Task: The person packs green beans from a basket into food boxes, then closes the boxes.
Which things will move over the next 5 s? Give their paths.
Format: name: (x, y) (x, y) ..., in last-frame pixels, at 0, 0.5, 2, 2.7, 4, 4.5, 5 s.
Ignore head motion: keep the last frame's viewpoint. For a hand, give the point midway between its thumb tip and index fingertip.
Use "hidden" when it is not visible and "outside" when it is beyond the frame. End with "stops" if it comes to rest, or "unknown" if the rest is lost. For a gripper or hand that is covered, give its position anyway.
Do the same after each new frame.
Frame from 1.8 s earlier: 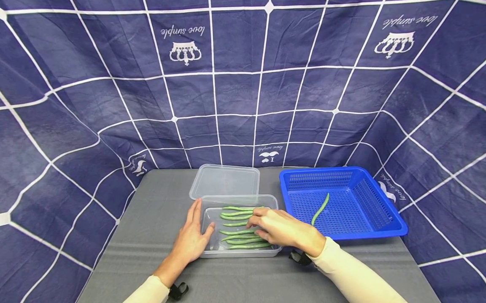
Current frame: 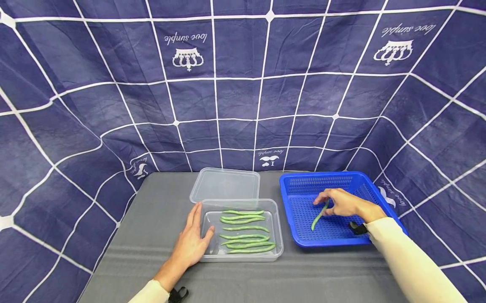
green bean: (320, 215) (321, 213) (321, 208) (304, 202) (254, 214) (244, 219) (240, 222)
right hand: (318, 213) (321, 220) (320, 211) (305, 205) (260, 219) (247, 224) (241, 227)

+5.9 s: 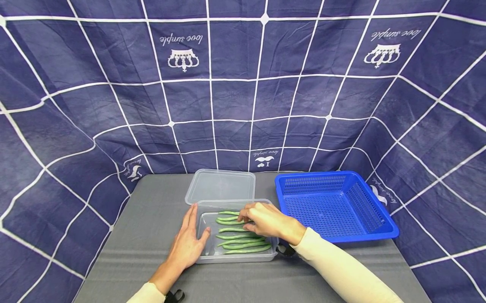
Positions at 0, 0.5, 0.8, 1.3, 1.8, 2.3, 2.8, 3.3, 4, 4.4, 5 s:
clear plastic lid: (221, 189) (221, 189) (221, 189) (221, 189) (221, 189) (224, 187) (225, 186) (222, 179) (223, 169) (224, 168) (231, 178)
left hand: (198, 218) (198, 218) (197, 218) (196, 201) (197, 186) (197, 185) (199, 186) (192, 182) (184, 174) (186, 173) (189, 188)
right hand: (238, 228) (240, 218) (244, 202) (246, 185) (242, 183) (243, 186) (244, 184) (244, 176) (252, 170) (258, 166) (270, 177)

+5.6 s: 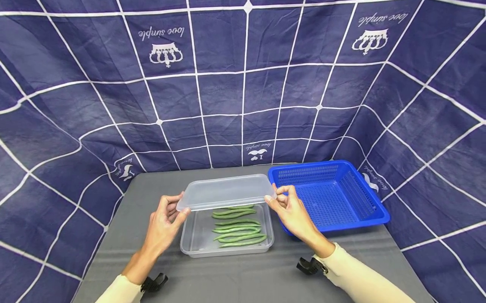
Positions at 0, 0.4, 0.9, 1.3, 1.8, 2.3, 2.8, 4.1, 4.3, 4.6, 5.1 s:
clear plastic lid: (226, 192) (227, 205) (227, 216) stops
left hand: (180, 207) (181, 222) (186, 234) (188, 245) (189, 243) (192, 217) (203, 208) (210, 216) stops
right hand: (270, 197) (269, 206) (263, 225) (261, 237) (260, 232) (251, 213) (245, 200) (242, 211) stops

